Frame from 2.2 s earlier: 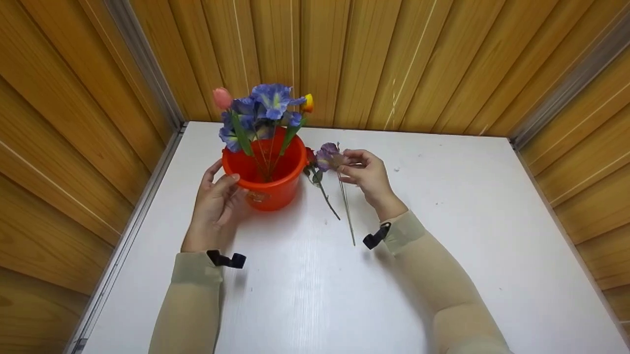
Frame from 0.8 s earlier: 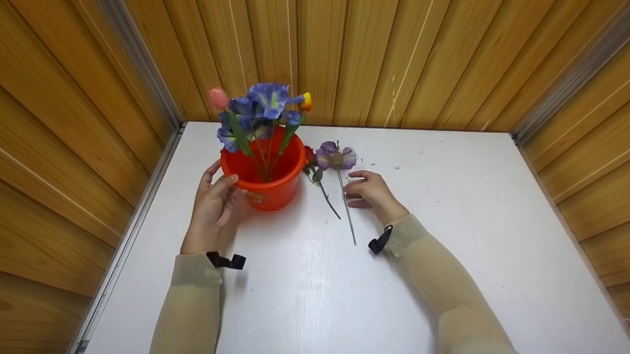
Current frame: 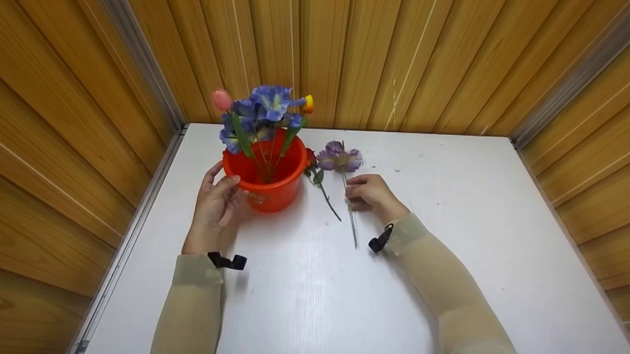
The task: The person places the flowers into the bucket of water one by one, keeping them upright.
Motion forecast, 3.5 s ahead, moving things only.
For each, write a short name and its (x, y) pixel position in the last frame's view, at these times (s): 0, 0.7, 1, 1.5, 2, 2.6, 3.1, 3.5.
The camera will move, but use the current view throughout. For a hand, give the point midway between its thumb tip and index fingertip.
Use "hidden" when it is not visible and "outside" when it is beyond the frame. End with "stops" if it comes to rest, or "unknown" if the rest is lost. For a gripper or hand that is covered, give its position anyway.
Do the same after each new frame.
purple iris flower: (344, 175) (364, 161) (373, 153) (382, 136) (382, 127) (358, 125) (327, 111) (313, 84)
right hand: (352, 193) (370, 180) (377, 172) (383, 159) (383, 151) (362, 151) (333, 140) (318, 117)

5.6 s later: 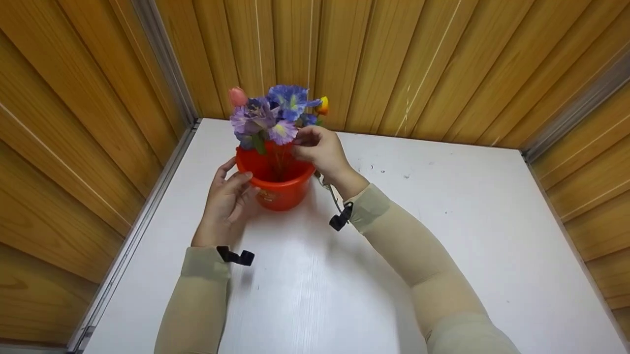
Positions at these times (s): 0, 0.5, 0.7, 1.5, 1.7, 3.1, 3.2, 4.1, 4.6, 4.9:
red rose: (325, 182) (325, 182) (325, 182) (325, 182) (325, 182) (332, 178) (335, 177) (377, 152) (386, 131) (382, 122)

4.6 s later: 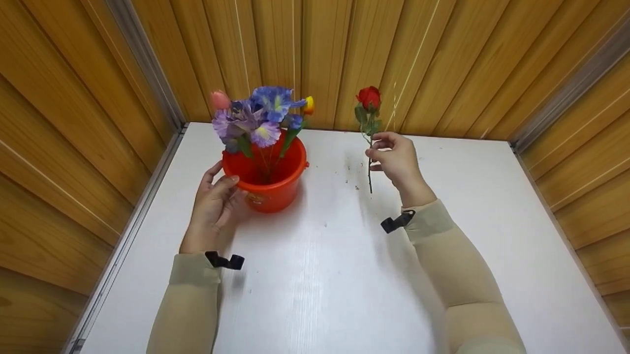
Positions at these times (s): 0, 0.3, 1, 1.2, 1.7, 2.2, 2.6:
red rose: (371, 129) (366, 121) (325, 120) (317, 115) (306, 105) (297, 117) (297, 122)
right hand: (373, 149) (369, 142) (328, 144) (317, 140) (304, 130) (296, 141) (295, 145)

